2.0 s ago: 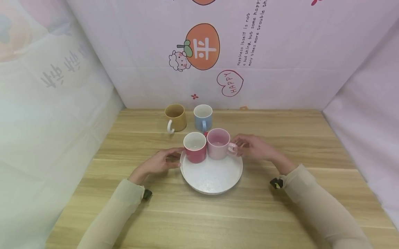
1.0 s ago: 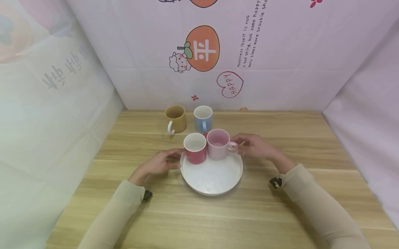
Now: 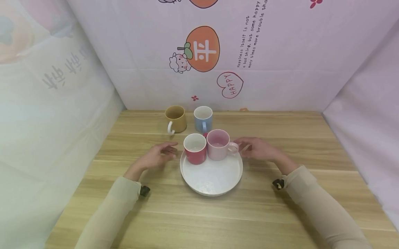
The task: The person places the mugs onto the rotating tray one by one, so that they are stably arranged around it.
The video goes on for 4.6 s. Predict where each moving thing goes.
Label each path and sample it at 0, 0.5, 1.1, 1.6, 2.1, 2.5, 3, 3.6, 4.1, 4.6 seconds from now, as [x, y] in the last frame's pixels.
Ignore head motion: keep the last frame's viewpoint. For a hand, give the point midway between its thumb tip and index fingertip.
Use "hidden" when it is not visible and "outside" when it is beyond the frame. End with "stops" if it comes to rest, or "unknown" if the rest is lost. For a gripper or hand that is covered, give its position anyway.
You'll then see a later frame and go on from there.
left hand: [181, 151] [177, 143] [174, 138] [170, 133] [171, 130] [171, 129] [175, 128] [177, 127] [178, 127] [180, 126]

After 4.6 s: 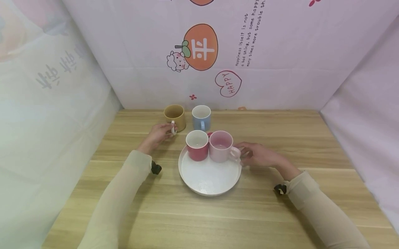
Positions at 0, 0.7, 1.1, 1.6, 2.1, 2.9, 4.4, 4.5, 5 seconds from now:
mustard yellow mug with white handle: [175, 118] [175, 118] [175, 118] [173, 120] [171, 120] [168, 124] [172, 140] [172, 141] [175, 148]
left hand: [178, 125] [180, 125] [180, 126] [178, 127] [176, 128] [173, 134] [175, 156] [175, 158] [175, 165]

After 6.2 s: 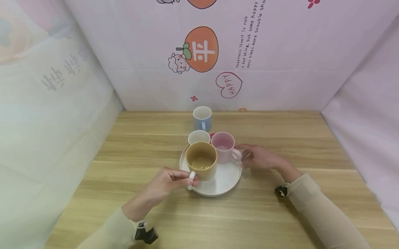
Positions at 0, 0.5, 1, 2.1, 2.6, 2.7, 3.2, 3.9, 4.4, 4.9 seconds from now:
mustard yellow mug with white handle: [202, 161] [214, 164] [220, 168] [224, 169] [224, 170] [224, 170] [225, 169] stops
left hand: [200, 181] [213, 184] [218, 186] [222, 186] [219, 186] [217, 186] [219, 188] [222, 185] [218, 181] [202, 166]

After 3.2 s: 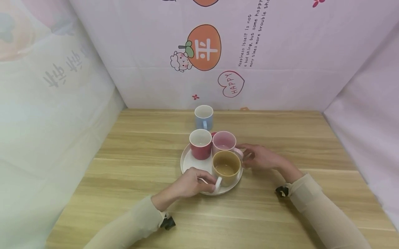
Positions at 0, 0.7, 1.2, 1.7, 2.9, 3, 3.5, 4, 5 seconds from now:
left hand: [220, 187] [223, 185] [219, 181] [204, 165] [186, 142] [186, 140] [187, 136] [191, 132] [201, 126]

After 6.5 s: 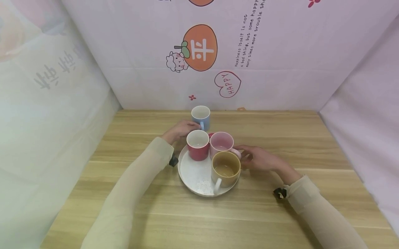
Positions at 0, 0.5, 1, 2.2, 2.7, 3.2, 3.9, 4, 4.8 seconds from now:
light blue mug: [201, 118] [199, 119] [197, 119] [197, 119] [197, 119] [195, 119] [190, 119] [189, 120] [181, 127]
left hand: [205, 127] [201, 128] [197, 127] [197, 127] [197, 127] [195, 127] [190, 127] [189, 128] [180, 137]

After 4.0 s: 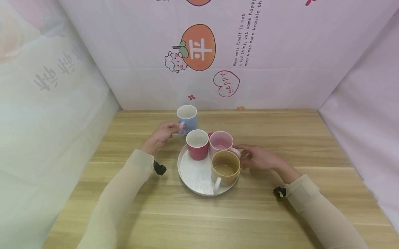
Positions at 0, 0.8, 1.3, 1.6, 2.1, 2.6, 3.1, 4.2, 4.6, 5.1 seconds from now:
light blue mug: [188, 120] [180, 126] [175, 132] [172, 135] [173, 145] [181, 153] [193, 161] [199, 164] stops
left hand: [188, 128] [180, 137] [174, 144] [171, 149] [170, 160] [175, 171] [186, 177] [191, 176] stops

